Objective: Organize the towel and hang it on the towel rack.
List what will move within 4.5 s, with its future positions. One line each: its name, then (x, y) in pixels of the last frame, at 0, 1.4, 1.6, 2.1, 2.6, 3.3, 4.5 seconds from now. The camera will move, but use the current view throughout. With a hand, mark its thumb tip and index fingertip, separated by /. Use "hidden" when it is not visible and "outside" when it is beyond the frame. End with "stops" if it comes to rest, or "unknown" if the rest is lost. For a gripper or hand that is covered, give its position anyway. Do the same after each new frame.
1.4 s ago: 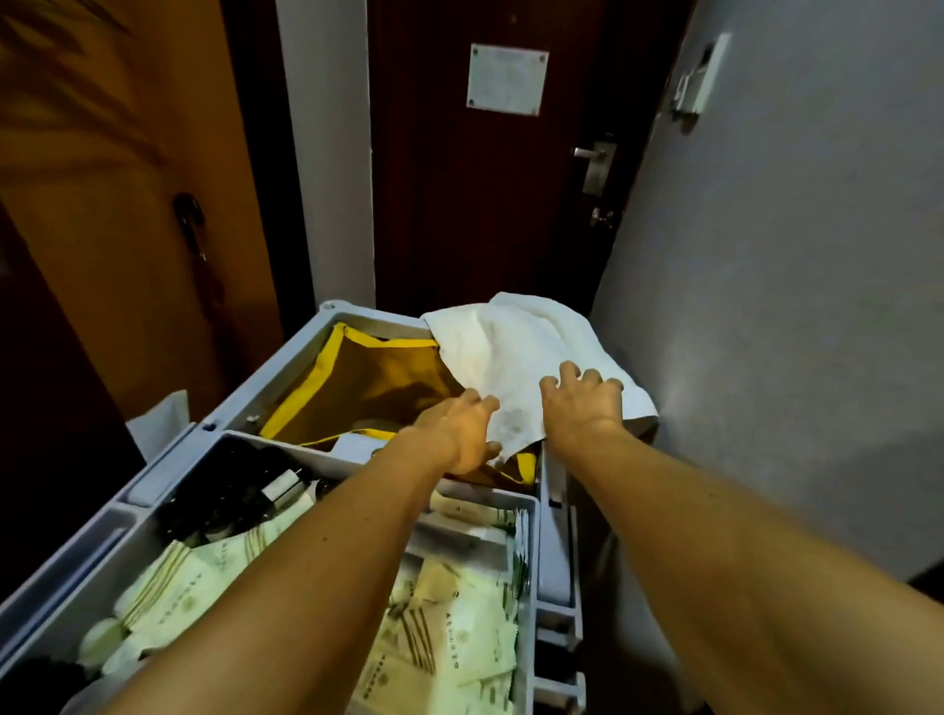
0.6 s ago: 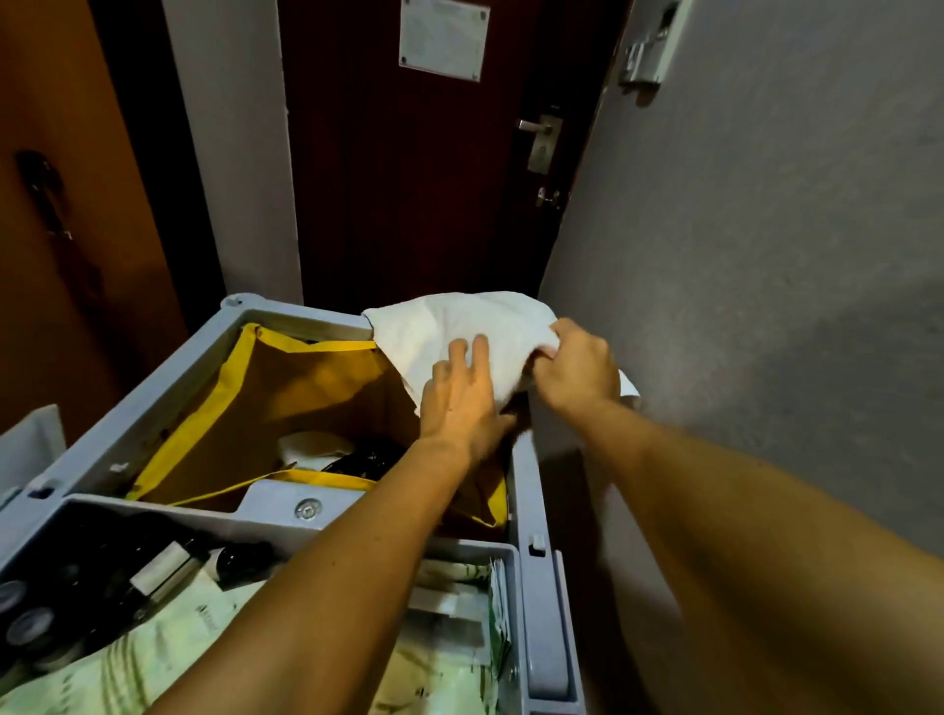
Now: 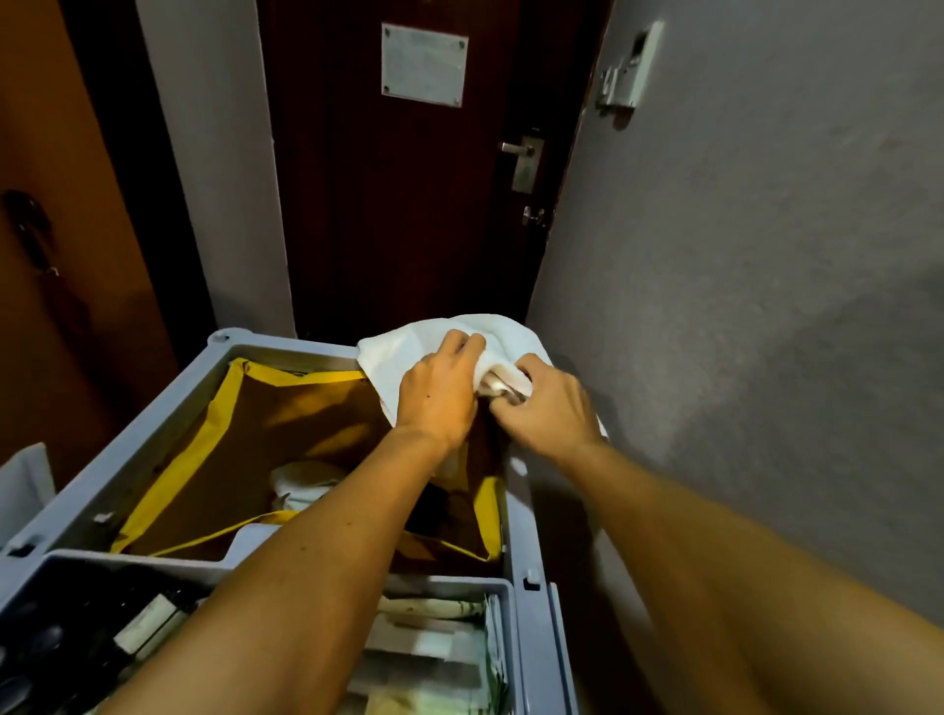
white towel with blue logo: (465, 357) (178, 441) (25, 560) outside outside outside outside
left hand: (466, 382)/(476, 335) outside outside unknown
right hand: (492, 399)/(507, 381) (405, 156)/(478, 42) (267, 200)/(343, 90) outside outside outside unknown

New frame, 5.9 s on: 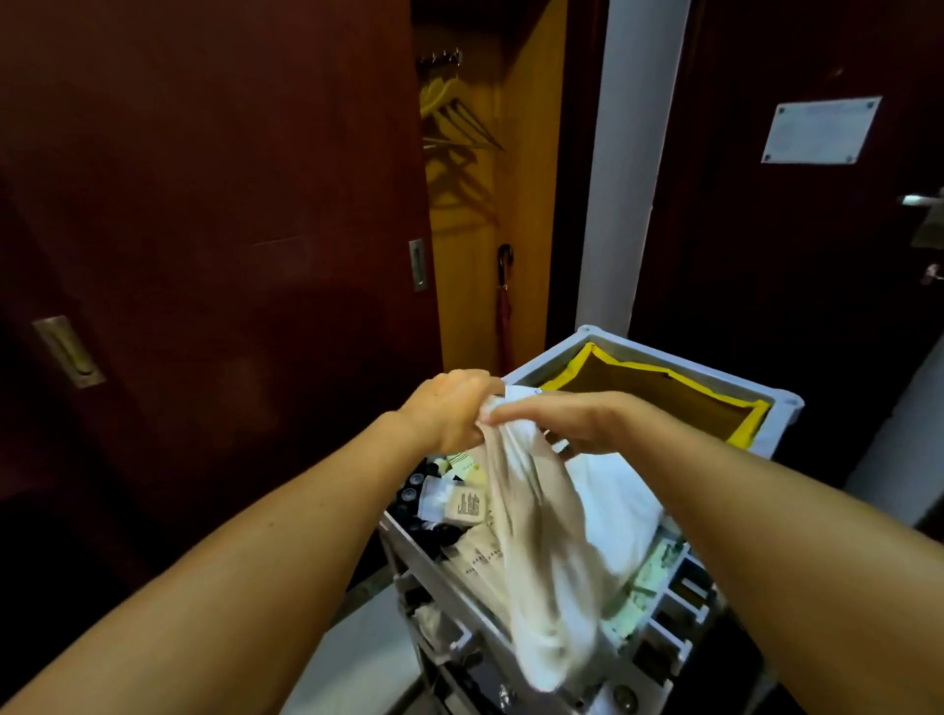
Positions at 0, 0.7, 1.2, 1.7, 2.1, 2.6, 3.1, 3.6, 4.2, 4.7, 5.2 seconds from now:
white towel with blue logo: (553, 531) (547, 515) (546, 513) (548, 524) (546, 527) (549, 530) (546, 527) (542, 519) (540, 526) (534, 525) (532, 524)
left hand: (482, 431)/(492, 409) (492, 414)/(493, 405) (493, 428)/(490, 379) (487, 431)/(495, 402) (477, 435)/(494, 409) (485, 431)/(481, 404) (472, 440)/(475, 418) (461, 466)/(470, 448) (505, 438)/(502, 449) (483, 429)/(490, 443) (461, 477)/(478, 475)
right hand: (478, 431)/(492, 430) (513, 383)/(511, 398) (547, 390)/(544, 388) (518, 418)/(511, 420) (505, 395)/(503, 425) (500, 385)/(497, 382) (511, 408)/(504, 412) (535, 395)/(531, 398) (486, 468)/(486, 451) (473, 445)/(482, 455) (478, 456)/(490, 452)

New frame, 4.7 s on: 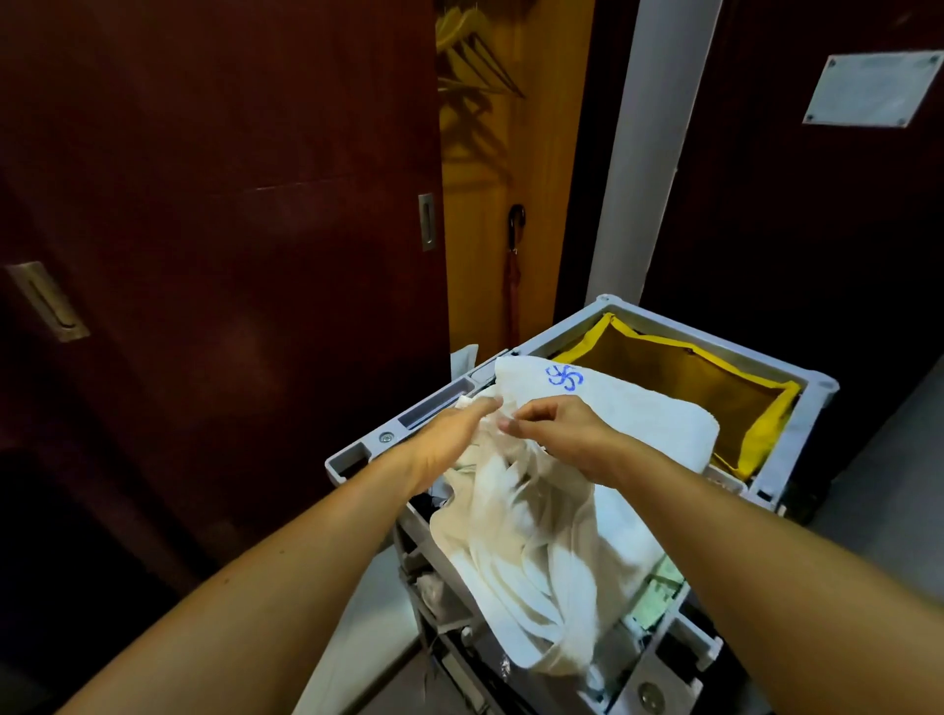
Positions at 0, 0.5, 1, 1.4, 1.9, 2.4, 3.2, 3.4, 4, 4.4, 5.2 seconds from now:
left hand: (505, 405)/(510, 419) (478, 455)/(497, 454) (469, 444)/(475, 399) (473, 398)/(487, 415) (491, 394)/(502, 422) (482, 460)/(497, 437) (487, 441)/(490, 437) (480, 446)/(481, 435) (468, 465)/(483, 429) (476, 419)/(484, 429) (494, 430)/(513, 421)
right hand: (494, 422)/(502, 433) (498, 434)/(511, 430) (542, 392)/(542, 389) (490, 402)/(494, 415) (499, 436)/(496, 421) (493, 470)/(495, 424) (517, 426)/(530, 445) (564, 391)/(564, 421) (576, 371)/(571, 391) (504, 408)/(495, 413) (496, 402)/(494, 396)

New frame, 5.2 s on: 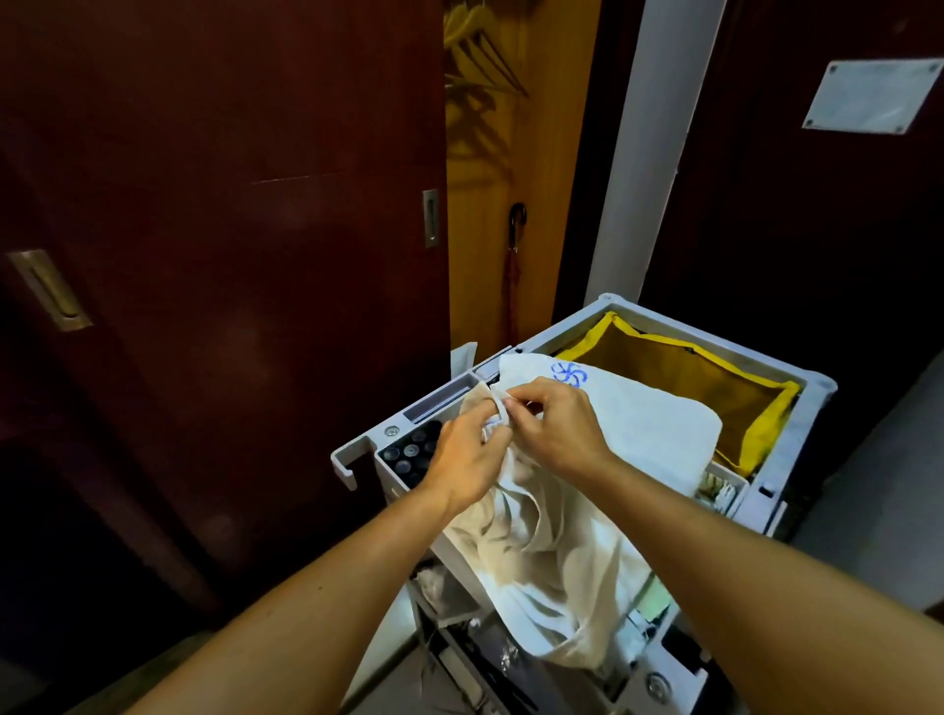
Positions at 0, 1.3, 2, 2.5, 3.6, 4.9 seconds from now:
left hand: (503, 424)/(522, 416) (492, 407)/(503, 407) (503, 418)/(517, 413) (505, 418)/(514, 420) (490, 453)/(530, 413) (456, 447)/(471, 427)
right hand: (506, 396)/(503, 391) (507, 397)/(502, 401) (504, 398)/(499, 407) (509, 403)/(504, 404) (532, 404)/(536, 411) (604, 377)/(603, 387)

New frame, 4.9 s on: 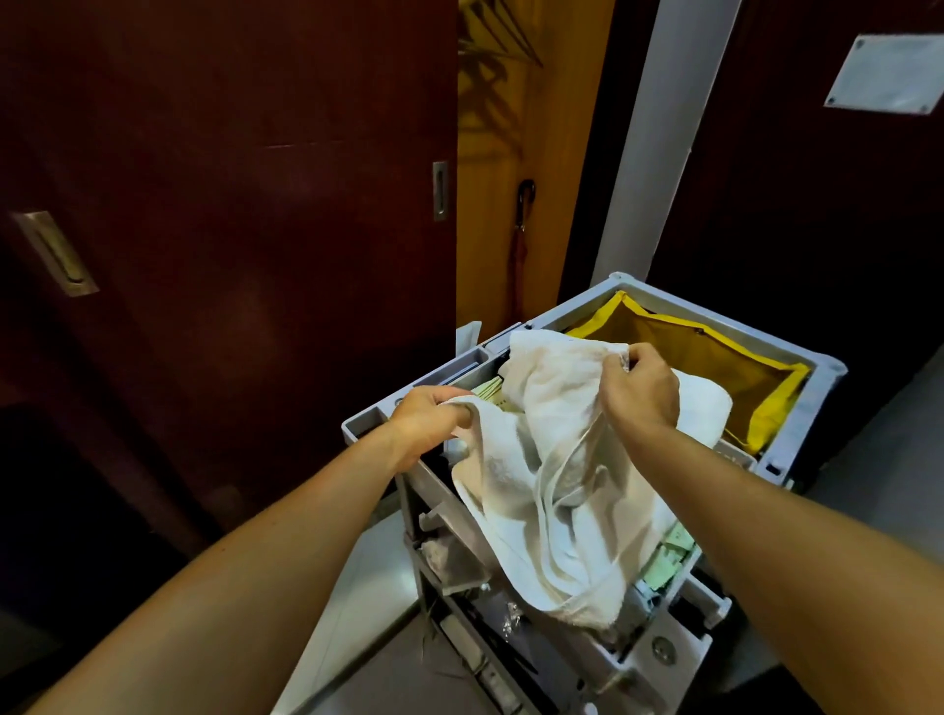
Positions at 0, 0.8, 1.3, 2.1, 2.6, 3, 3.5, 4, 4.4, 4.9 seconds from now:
white towel with blue logo: (568, 475) (573, 447) (617, 379) (581, 428) (568, 452) (565, 454) (562, 454) (554, 441) (563, 430) (570, 419)
left hand: (467, 419)/(483, 399) (466, 349)/(484, 349) (507, 240)/(527, 237) (482, 315)/(510, 312) (523, 321)/(538, 317) (511, 333)/(518, 319) (524, 347)/(532, 305) (439, 329)/(467, 321) (455, 310)/(481, 298) (456, 259)/(478, 250)
right hand: (618, 352)/(616, 362) (679, 316)/(676, 313) (776, 243)/(764, 232) (686, 278)/(686, 282) (571, 304)/(572, 296) (557, 337)/(551, 326) (539, 343)/(546, 338) (711, 296)/(710, 292) (738, 288)/(724, 276) (831, 279)/(817, 270)

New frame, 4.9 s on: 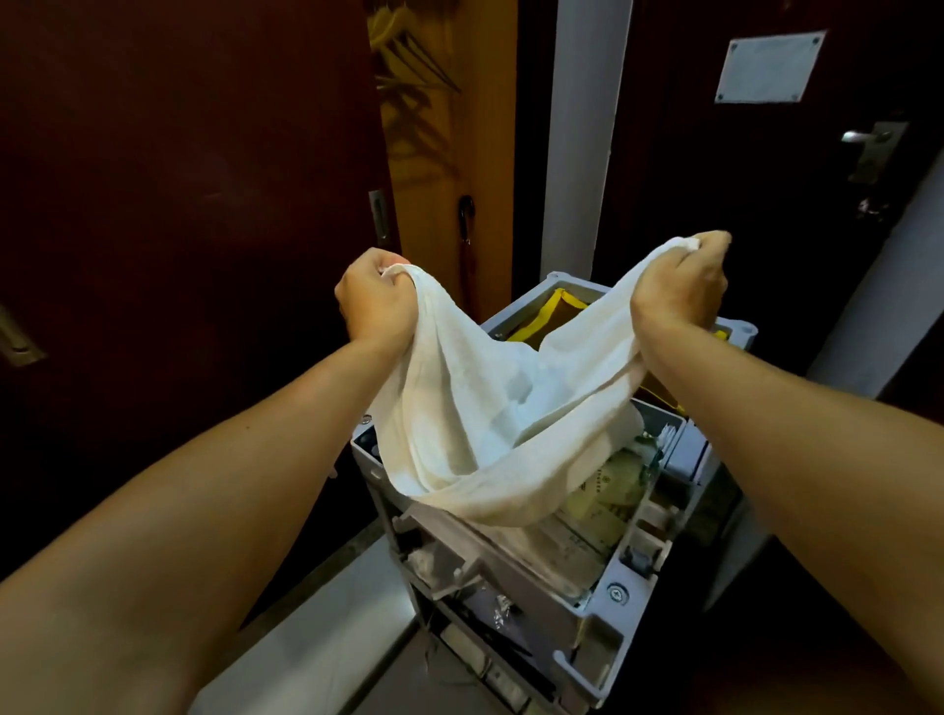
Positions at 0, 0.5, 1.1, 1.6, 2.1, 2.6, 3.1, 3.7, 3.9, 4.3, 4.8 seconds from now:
white towel with blue logo: (509, 405) (504, 434) (497, 445) (496, 447) (488, 447) (482, 408) (480, 324) (507, 371) (517, 378) (522, 382) (516, 387)
left hand: (387, 279)/(406, 269) (476, 295)/(496, 268) (505, 313)/(516, 289) (513, 317)/(505, 332) (455, 409)/(411, 400) (366, 294)/(385, 289) (204, 194)/(201, 199) (443, 210)/(457, 206) (474, 226)/(482, 219) (474, 257)/(506, 257) (455, 336)/(449, 292)
right hand: (698, 255)/(689, 249) (533, 292)/(529, 317) (510, 294)/(500, 301) (563, 317)/(541, 316) (605, 326)/(606, 316) (658, 287)/(644, 265) (727, 231)/(713, 211) (560, 253)/(534, 250) (556, 255)/(531, 256) (528, 230)/(519, 288) (561, 285)/(554, 291)

